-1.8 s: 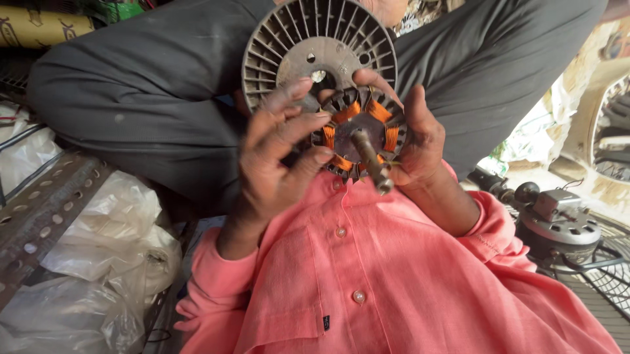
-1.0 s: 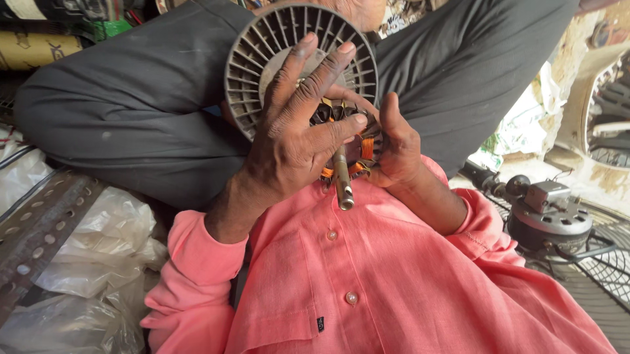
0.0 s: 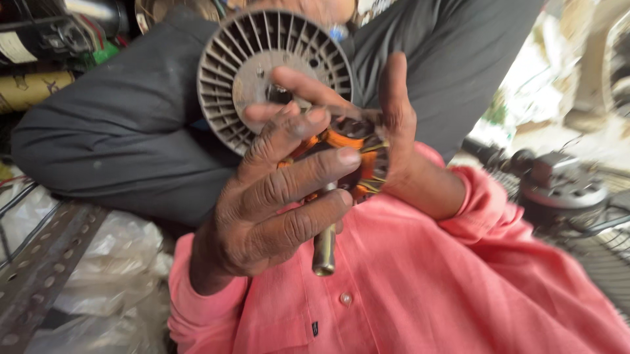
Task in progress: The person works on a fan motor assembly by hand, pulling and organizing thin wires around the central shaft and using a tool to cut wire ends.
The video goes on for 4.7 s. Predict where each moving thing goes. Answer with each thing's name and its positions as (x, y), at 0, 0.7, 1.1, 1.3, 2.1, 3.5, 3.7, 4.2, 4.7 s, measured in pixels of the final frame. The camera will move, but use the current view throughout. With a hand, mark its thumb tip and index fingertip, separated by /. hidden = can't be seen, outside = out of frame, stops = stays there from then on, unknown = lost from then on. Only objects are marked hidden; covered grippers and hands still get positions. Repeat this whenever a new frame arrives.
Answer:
copper-wound fan stator with shaft: (340, 162) (351, 132) (352, 125) (351, 127) (347, 127) (350, 143) (361, 155) (345, 140) (318, 139)
left hand: (327, 202)/(339, 190) (345, 196)/(325, 182) (367, 181)/(378, 179) (369, 177)/(374, 176) (356, 178)/(341, 165) (315, 203)/(302, 161) (235, 191)/(229, 163) (270, 186)/(249, 164) (304, 191)/(302, 178)
right hand: (412, 59)/(283, 78) (450, 54)/(313, 59) (451, 62)/(311, 62) (442, 65)/(309, 67) (431, 65)/(317, 61) (383, 71)/(325, 89) (385, 71)/(324, 92) (398, 68)/(315, 88) (367, 72)/(279, 97)

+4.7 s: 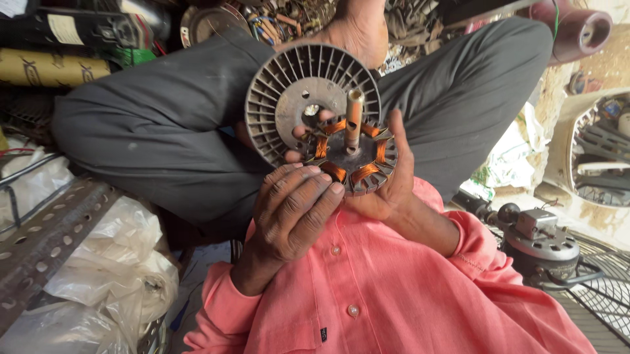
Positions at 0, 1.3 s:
copper-wound fan stator with shaft: (352, 154) (341, 168)
left hand: (335, 197)/(338, 183) (318, 189)/(308, 161)
right hand: (398, 107)/(323, 114) (377, 126)/(319, 143)

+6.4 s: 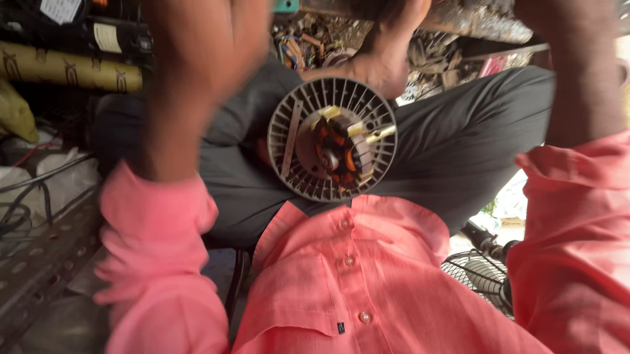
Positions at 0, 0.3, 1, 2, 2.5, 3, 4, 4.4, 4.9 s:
copper-wound fan stator with shaft: (342, 150) (344, 140) (340, 143) (343, 125) (336, 124) (336, 136) (318, 152) (342, 140) (343, 149)
orange-handled scissors: hidden hidden (415, 138) (395, 144) (393, 146) (379, 149) (427, 83) (430, 75) (415, 137)

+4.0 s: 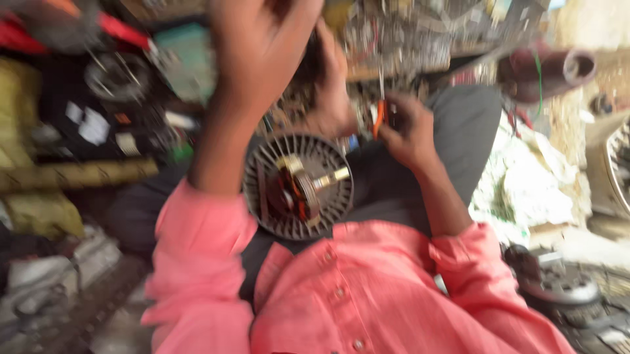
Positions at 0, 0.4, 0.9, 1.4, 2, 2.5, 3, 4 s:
copper-wound fan stator with shaft: (298, 189) (317, 173) (311, 183) (307, 170) (300, 164) (301, 172) (301, 179) (299, 184)
orange-handled scissors: (381, 106) (377, 100) (364, 161) (343, 188) (337, 179) (347, 174) (376, 136) (358, 190)
right hand: (379, 124)/(388, 96) (368, 117)/(379, 86) (382, 174)/(360, 146) (356, 196)/(329, 180) (349, 184)/(327, 170) (356, 182)/(334, 166) (383, 154)/(376, 116) (369, 189)/(346, 180)

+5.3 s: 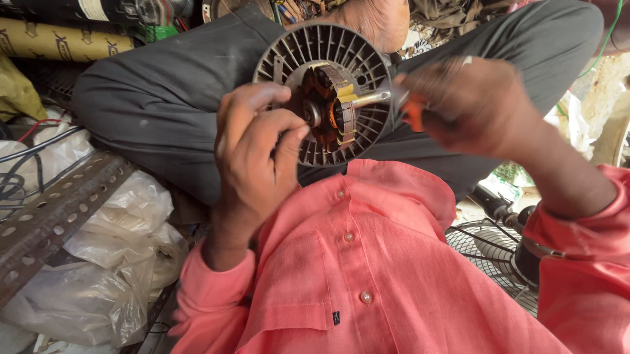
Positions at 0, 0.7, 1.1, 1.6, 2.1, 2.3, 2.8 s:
copper-wound fan stator with shaft: (330, 106) (313, 107) (320, 105) (334, 131) (310, 98) (325, 128) (329, 115)
orange-handled scissors: (407, 101) hidden hidden (380, 60) (396, 28) (375, 89) (375, 87)
left hand: (306, 132)/(300, 133) (316, 118)/(293, 80) (330, 101)/(327, 76) (343, 104)/(345, 97) (329, 91)/(332, 79) (331, 93)/(333, 77) (323, 88)/(330, 66)

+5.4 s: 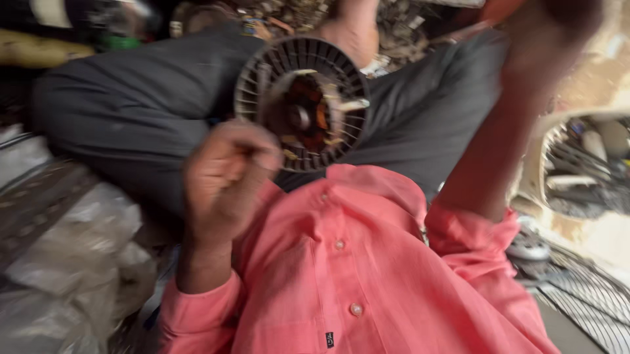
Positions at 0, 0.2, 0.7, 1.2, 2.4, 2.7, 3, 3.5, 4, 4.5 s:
copper-wound fan stator with shaft: (313, 111) (313, 111) (313, 111) (313, 111) (313, 111) (313, 111) (297, 111) (294, 114) (302, 117) (302, 104)
orange-handled scissors: hidden (274, 167) (251, 149) (272, 158) outside outside outside hidden hidden hidden
flat rusty metal strip: (264, 96) (264, 96) (264, 96) (264, 96) (223, 98) (211, 99) (240, 112) (287, 120) (312, 128) hidden
left hand: (283, 160)/(279, 156) (225, 174)/(217, 142) (253, 140)/(262, 130) (306, 164)/(297, 146) (237, 111)/(232, 107) (212, 110)/(200, 99) (230, 130)/(229, 111) (261, 118)/(255, 117) (292, 124)/(279, 118) (289, 120)/(289, 105)

